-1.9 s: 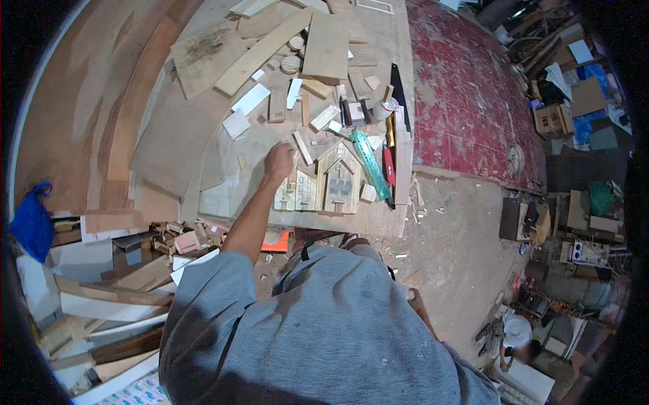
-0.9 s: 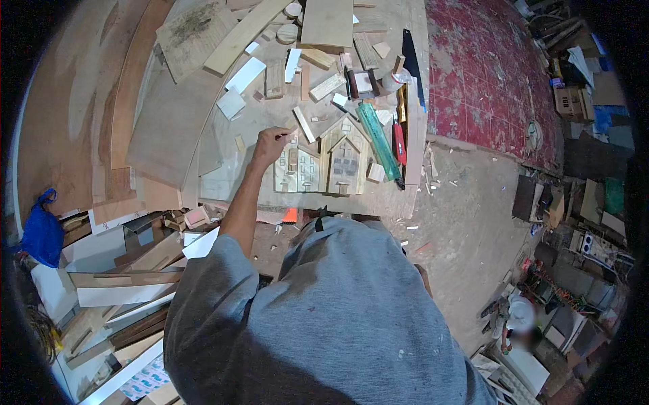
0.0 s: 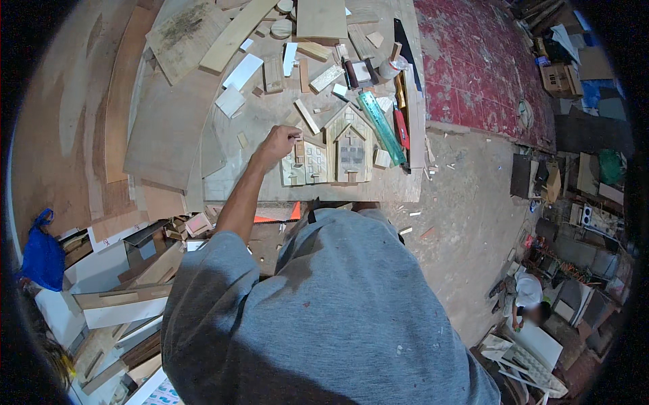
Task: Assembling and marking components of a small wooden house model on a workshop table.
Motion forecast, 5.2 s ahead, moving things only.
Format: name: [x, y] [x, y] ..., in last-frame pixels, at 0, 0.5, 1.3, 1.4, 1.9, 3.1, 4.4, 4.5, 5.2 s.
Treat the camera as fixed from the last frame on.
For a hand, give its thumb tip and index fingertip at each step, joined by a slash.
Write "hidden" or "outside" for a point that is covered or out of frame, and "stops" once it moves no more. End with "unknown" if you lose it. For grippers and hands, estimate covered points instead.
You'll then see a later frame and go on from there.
right hand: [410, 262]/[407, 258] [409, 258]/[405, 253] [408, 251]/[403, 248] [407, 250]/[403, 247] [404, 249]/[399, 247] [397, 254]/[394, 252] [395, 258]/[395, 252] [396, 257]/[396, 251] [402, 256]/[403, 250]

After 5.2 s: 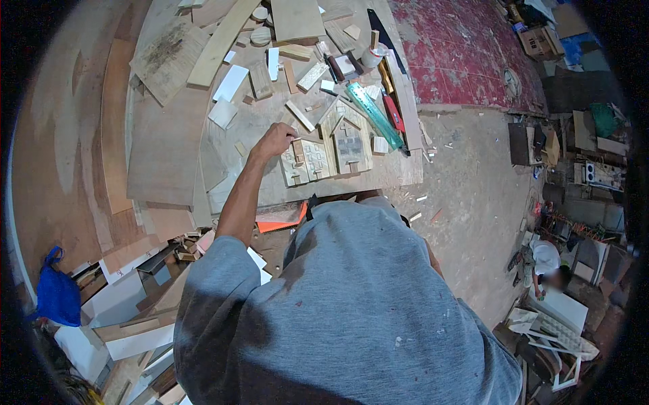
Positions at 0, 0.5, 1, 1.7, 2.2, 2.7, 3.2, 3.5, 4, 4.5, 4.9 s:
left hand: [291, 139]/[296, 136] [287, 139]/[292, 136] [244, 203]/[240, 203] [347, 279]/[346, 276] [343, 305]/[346, 305] [341, 313]/[341, 312] [347, 288]/[346, 286] [317, 259]/[318, 257] [333, 259]/[333, 258] [330, 252]/[329, 253] [332, 258]/[329, 257]
right hand: [416, 239]/[416, 233] [409, 246]/[410, 240] [429, 221]/[426, 218] [417, 163]/[419, 166] [406, 163]/[404, 157] [406, 160]/[405, 151] [412, 171]/[410, 168] [412, 178]/[410, 180] [415, 182]/[409, 180] [420, 171]/[416, 175] [418, 176]/[415, 175]

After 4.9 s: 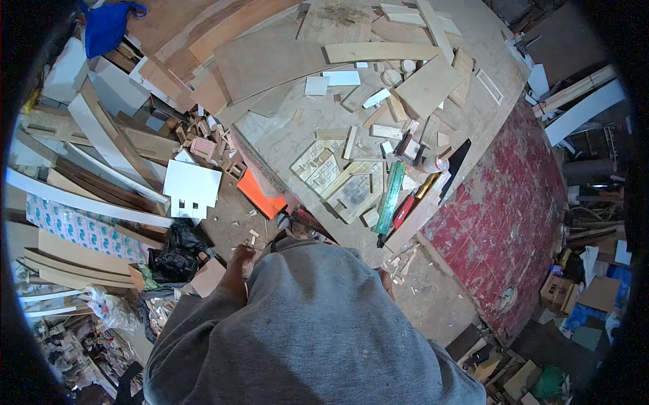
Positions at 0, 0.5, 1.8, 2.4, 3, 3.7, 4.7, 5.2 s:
left hand: [254, 252]/[253, 251] [246, 235]/[247, 237] [237, 229]/[237, 231] [242, 230]/[242, 231] [288, 157]/[288, 154] [315, 161]/[319, 161] stops
right hand: [369, 273]/[369, 271] [375, 271]/[374, 270] [371, 270]/[374, 265] [371, 268]/[374, 261] [375, 276]/[373, 271] [327, 313]/[325, 311] [334, 302]/[333, 300] [335, 301]/[334, 300]

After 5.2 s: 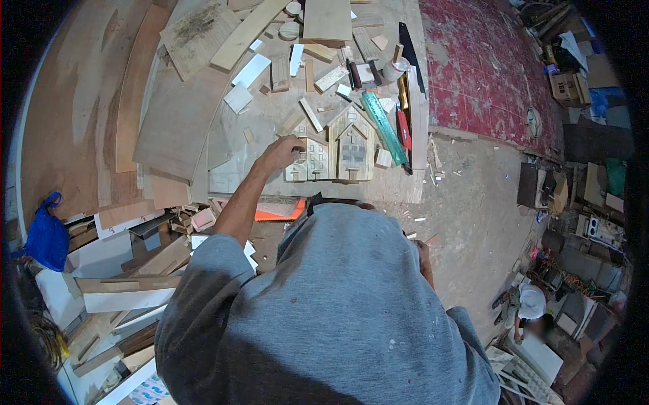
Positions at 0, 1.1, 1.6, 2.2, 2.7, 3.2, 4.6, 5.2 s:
small thin wooden strip: [301, 150] [302, 154] [302, 154] [301, 154] [297, 161] [292, 160] stops
left hand: [299, 155]/[302, 149] [298, 158]/[299, 153] [297, 159]/[299, 155] [293, 158]/[296, 154] [295, 165]/[295, 157] [291, 160]/[290, 160] [289, 165]/[290, 158] [288, 163]/[288, 152]
right hand: [410, 241]/[408, 241] [311, 152]/[313, 153] [310, 152]/[313, 152] [311, 151]/[314, 153] [368, 174]/[368, 165] [388, 208]/[389, 204] [393, 239]/[396, 237] [397, 229]/[399, 229]

